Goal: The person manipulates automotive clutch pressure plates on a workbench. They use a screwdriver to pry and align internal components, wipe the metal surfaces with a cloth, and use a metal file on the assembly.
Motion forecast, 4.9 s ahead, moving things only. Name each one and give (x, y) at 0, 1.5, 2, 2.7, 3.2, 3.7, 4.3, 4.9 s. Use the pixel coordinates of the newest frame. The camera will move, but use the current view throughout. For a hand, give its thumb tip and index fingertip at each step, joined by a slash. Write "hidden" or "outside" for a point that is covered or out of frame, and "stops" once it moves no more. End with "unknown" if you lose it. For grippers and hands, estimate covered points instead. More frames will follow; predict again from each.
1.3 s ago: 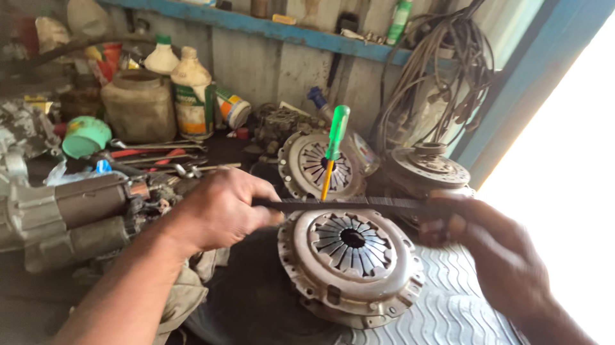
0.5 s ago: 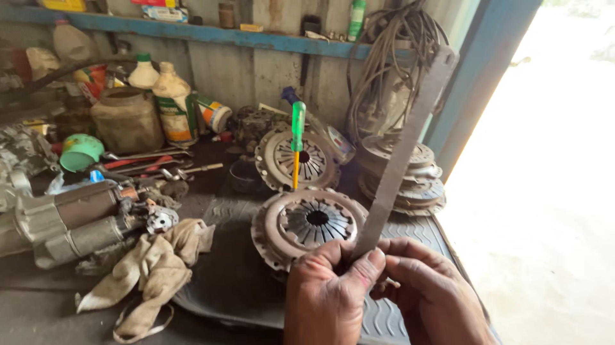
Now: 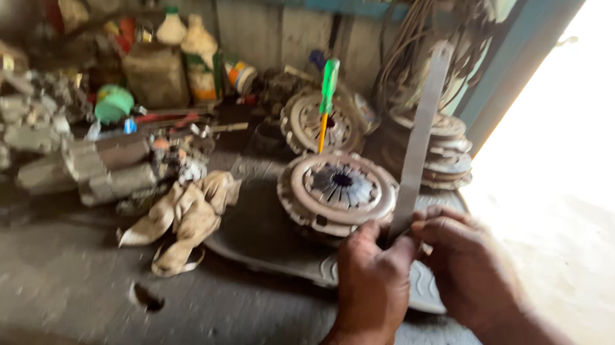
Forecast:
flat metal hacksaw blade: (420, 139) (378, 191) (379, 196) (382, 197) (380, 196) (382, 196) (382, 195) (418, 198)
left hand: (411, 237)/(416, 223) (320, 156)/(322, 154) (320, 151)/(321, 150) (319, 152)/(322, 151) (319, 154)/(321, 154) (319, 151)/(322, 151) (320, 153)/(321, 151) (309, 142)/(310, 137)
right hand: (425, 225)/(421, 221) (409, 216)/(423, 218) (407, 222)/(417, 223) (416, 221)/(427, 224) (413, 219)/(428, 222) (412, 219)/(425, 220) (417, 222)/(427, 222) (441, 210)/(442, 219)

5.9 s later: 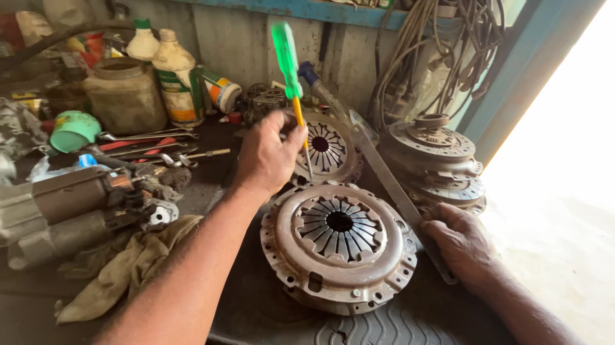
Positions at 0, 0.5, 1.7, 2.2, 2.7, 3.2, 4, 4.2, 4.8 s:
green-handled screwdriver: (295, 98) (231, 149) (264, 180) (268, 191) (263, 189) (274, 185) (248, 185) (237, 195) (261, 183)
flat metal hacksaw blade: (397, 195) (397, 198) (399, 192) (400, 199) (399, 193) (396, 187) (392, 185) (379, 171) (357, 207)
left hand: (310, 129)/(309, 135) (250, 190)/(249, 183) (270, 217)/(266, 209) (272, 227)/(268, 216) (268, 224)/(266, 215) (272, 219)/(273, 212) (255, 226)/(260, 210) (242, 235)/(244, 222) (255, 235)/(259, 220)
right hand: (427, 223)/(423, 229) (425, 222)/(420, 230) (427, 222)/(421, 226) (425, 223)/(420, 225) (426, 222)/(422, 224) (433, 219)/(427, 219) (430, 221)/(423, 222) (416, 208)/(414, 208) (421, 195)/(421, 190)

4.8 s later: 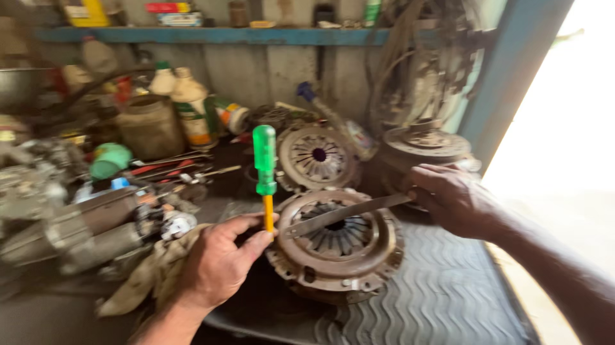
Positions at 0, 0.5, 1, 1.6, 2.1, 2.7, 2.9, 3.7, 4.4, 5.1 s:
green-handled screwdriver: (267, 192) (273, 195) (260, 205) (262, 212) (265, 209) (268, 208) (268, 208) (272, 198) stops
flat metal hacksaw blade: (356, 210) (341, 205) (332, 208) stops
left hand: (266, 237)/(270, 225) (278, 233)/(279, 221) (276, 236)/(271, 228) (276, 238)/(271, 232) (282, 234)/(271, 227) stops
right hand: (412, 195)/(412, 191) (396, 181)/(397, 179) (392, 183)/(393, 180) (385, 180)/(385, 177) (380, 188)/(375, 179) (376, 189)/(360, 177) (374, 191)/(358, 179) (370, 192)/(358, 179) (368, 195)/(359, 185) (371, 195)/(360, 185)

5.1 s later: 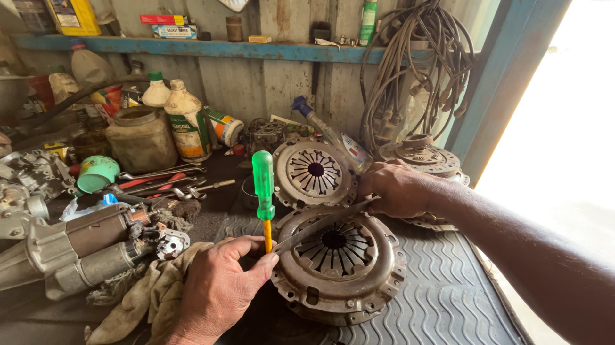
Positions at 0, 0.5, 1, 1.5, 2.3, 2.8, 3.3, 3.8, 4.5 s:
green-handled screwdriver: (266, 216) (268, 213) (259, 206) (225, 177) (441, 173) (407, 228) (410, 231) stops
flat metal hacksaw blade: (323, 224) (389, 202) (384, 206) (394, 198) (373, 209) stops
left hand: (278, 256)/(271, 245) (273, 259)/(269, 246) (272, 251)/(271, 241) (235, 227)/(238, 214) (382, 222)/(374, 197) (265, 233)/(265, 247) stops
right hand: (367, 213)/(356, 202) (414, 228)/(413, 224) (414, 237)/(421, 230) (418, 232)/(427, 220) (463, 178)/(436, 172) (395, 237)/(390, 234) (398, 240)/(389, 234) (396, 245)/(390, 236) (395, 245)/(394, 234)

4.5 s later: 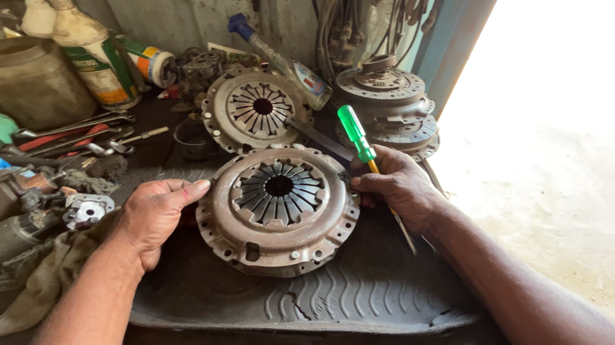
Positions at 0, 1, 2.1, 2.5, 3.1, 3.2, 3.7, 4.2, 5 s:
left hand: (203, 185)/(208, 198) (207, 179)/(202, 202) (212, 178)/(188, 210) (211, 183)/(214, 207) (211, 175)/(217, 190) (208, 177)/(213, 193) (209, 182)/(215, 202) (208, 178)/(201, 207) (204, 177)/(211, 193)
right hand: (352, 182)/(352, 169) (356, 173)/(360, 162) (355, 169)/(357, 164) (355, 176)/(358, 169) (352, 168)/(357, 161) (353, 170)/(356, 164) (352, 170)/(359, 161) (357, 173)/(360, 163) (361, 177)/(358, 163)

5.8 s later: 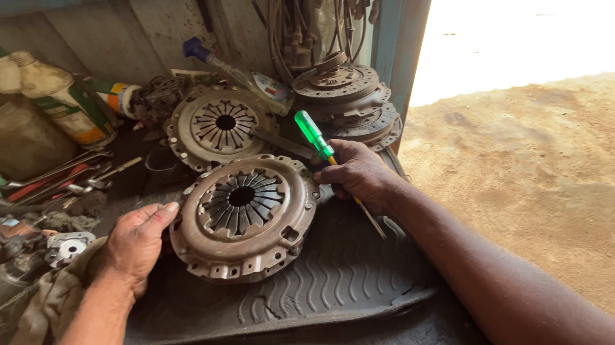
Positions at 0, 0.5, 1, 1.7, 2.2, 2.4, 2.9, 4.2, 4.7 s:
left hand: (172, 206)/(183, 214) (170, 206)/(179, 221) (166, 202)/(172, 219) (174, 206)/(189, 213) (172, 205)/(184, 216) (173, 206)/(182, 219) (171, 204)/(177, 221) (174, 200)/(175, 227) (174, 201)/(176, 228)

